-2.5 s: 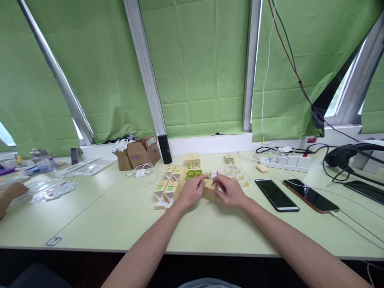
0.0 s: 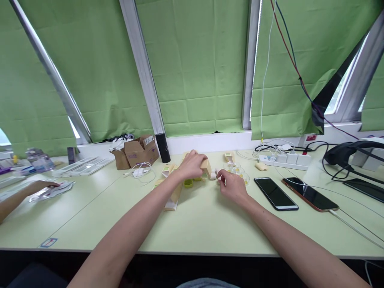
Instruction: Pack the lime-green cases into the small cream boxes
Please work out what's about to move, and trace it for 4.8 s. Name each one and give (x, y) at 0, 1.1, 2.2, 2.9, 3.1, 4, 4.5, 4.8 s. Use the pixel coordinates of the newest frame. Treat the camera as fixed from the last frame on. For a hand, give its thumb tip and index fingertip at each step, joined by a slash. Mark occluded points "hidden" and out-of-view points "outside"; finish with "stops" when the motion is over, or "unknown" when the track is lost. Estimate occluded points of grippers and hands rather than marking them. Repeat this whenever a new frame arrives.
small cream box with green label: (206, 168) hidden hidden hidden hidden (202, 157) stops
left hand: (202, 172)/(208, 163) (208, 166)/(210, 160) (210, 167)/(209, 160) (211, 164)/(209, 157) (210, 161)/(209, 155) (186, 175)/(188, 175) (186, 187)/(187, 185) (185, 187)/(186, 187)
right hand: (222, 181)/(219, 178) (216, 187)/(215, 188) (214, 187)/(215, 189) (213, 187)/(213, 190) (213, 188)/(213, 191) (216, 188)/(216, 189) (212, 191)/(216, 190) (214, 192)/(217, 194)

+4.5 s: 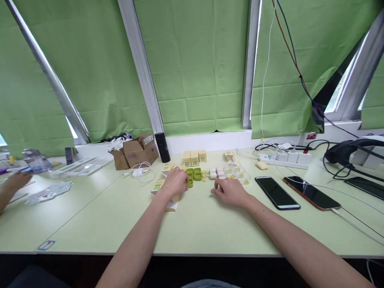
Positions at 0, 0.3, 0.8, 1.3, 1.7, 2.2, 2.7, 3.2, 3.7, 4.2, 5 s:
lime-green hinged case: (190, 183) (190, 183) (197, 182) (209, 183) (210, 178) stops
left hand: (186, 187)/(188, 185) (185, 187)/(187, 187) (192, 184)/(194, 187) (206, 186)/(204, 191) (204, 175)/(206, 175) (206, 177)/(208, 168) (206, 183)/(208, 172) (206, 181)/(208, 172) (207, 177)/(206, 174) (204, 176)/(206, 178) (208, 182)/(208, 167)
right hand: (214, 191)/(218, 190) (216, 192)/(219, 194) (214, 193)/(217, 196) (212, 189)/(211, 179) (214, 184)/(212, 175) (215, 181)/(213, 171) (214, 181)/(214, 171) (214, 178)/(214, 171) (215, 183)/(213, 169) (214, 181)/(213, 170) (214, 178)/(213, 174)

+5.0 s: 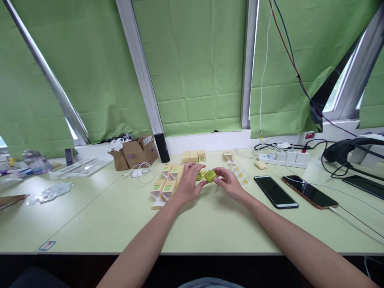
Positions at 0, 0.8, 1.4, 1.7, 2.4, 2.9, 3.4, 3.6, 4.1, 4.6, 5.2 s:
lime-green hinged case: (209, 176) (200, 170) (201, 170) (200, 168) (203, 171) (205, 172) (205, 173) (205, 174) (206, 175) (208, 176) (209, 178)
left hand: (206, 182)/(207, 167) (199, 176)/(197, 164) (202, 177)/(199, 165) (202, 176)/(198, 164) (204, 178)/(201, 167) (205, 180)/(203, 168) (205, 180)/(203, 168) (205, 180)/(203, 169) (206, 182)/(205, 170) (207, 183)/(208, 172) (208, 184)/(210, 173)
right hand: (212, 178)/(211, 173) (212, 187)/(206, 184) (209, 189)/(205, 187) (211, 192)/(205, 192) (212, 175)/(210, 174) (218, 167)/(217, 173) (214, 171)/(215, 171) (213, 174)/(215, 171) (214, 176)/(212, 174) (215, 176)/(210, 176) (215, 176)/(211, 178)

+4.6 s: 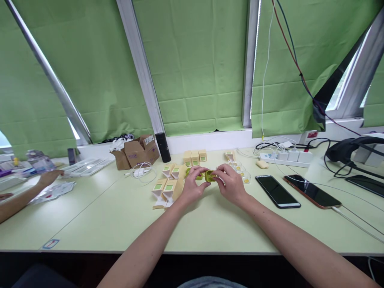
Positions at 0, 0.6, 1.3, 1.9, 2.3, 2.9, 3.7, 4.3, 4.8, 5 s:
left hand: (208, 183)/(209, 172) (209, 184)/(211, 173) (210, 184)/(212, 174) (209, 184)/(212, 173) (208, 182)/(209, 170) (205, 175)/(205, 175) (208, 176)/(207, 179) stops

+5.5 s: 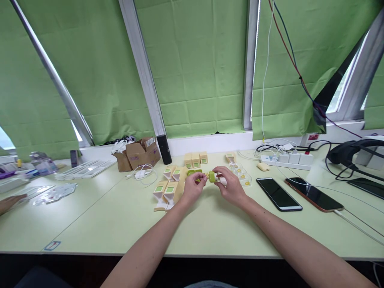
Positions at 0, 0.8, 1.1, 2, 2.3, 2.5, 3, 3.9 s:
left hand: (208, 177)/(206, 180) (207, 177)/(205, 180) (207, 177)/(205, 180) (210, 183)/(209, 171) stops

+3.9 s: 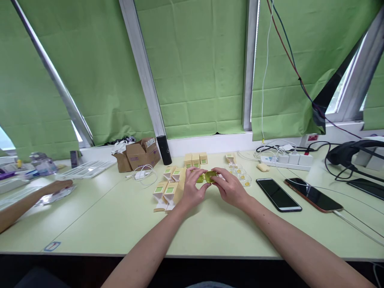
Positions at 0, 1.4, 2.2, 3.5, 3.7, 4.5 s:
lime-green hinged case: (210, 177) (210, 175) (212, 179) (204, 174) stops
left hand: (209, 182)/(208, 173) (210, 180)/(208, 172) (211, 185)/(213, 172) (209, 180)/(200, 169) stops
right hand: (217, 182)/(210, 180) (216, 180)/(212, 175) (216, 175)/(214, 180) (226, 183)/(222, 177) (225, 184)/(222, 178) (219, 174)/(220, 172)

